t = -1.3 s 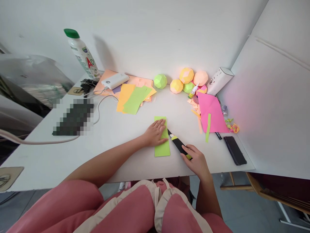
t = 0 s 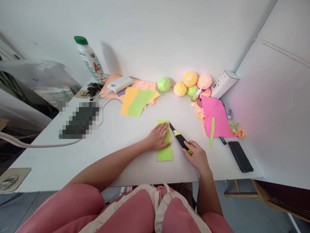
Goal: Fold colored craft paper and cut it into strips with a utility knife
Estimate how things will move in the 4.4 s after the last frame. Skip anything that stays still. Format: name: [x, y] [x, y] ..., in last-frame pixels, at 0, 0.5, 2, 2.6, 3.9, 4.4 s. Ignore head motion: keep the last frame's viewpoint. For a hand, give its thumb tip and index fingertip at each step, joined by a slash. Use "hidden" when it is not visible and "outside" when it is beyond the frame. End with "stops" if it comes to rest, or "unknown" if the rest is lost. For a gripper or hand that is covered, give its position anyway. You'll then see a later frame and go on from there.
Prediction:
folded green paper: [165, 140] [165, 140] [122, 86] [134, 101] stops
black and green utility knife: [181, 139] [179, 135] [188, 134] [188, 134] [197, 136] [197, 136]
pink paper sheet: [215, 118] [215, 118] [215, 118] [215, 118] [220, 104] [194, 109]
left hand: [170, 142]/[168, 129] [171, 142]/[168, 129] [129, 91]/[127, 88] [147, 115]/[149, 113] [159, 137]/[161, 132] [161, 133]/[156, 118]
right hand: [184, 146]/[182, 140] [183, 144]/[181, 137] [191, 142]/[190, 137] [191, 143]/[191, 137] [217, 103]/[218, 98] [213, 115]/[209, 108]

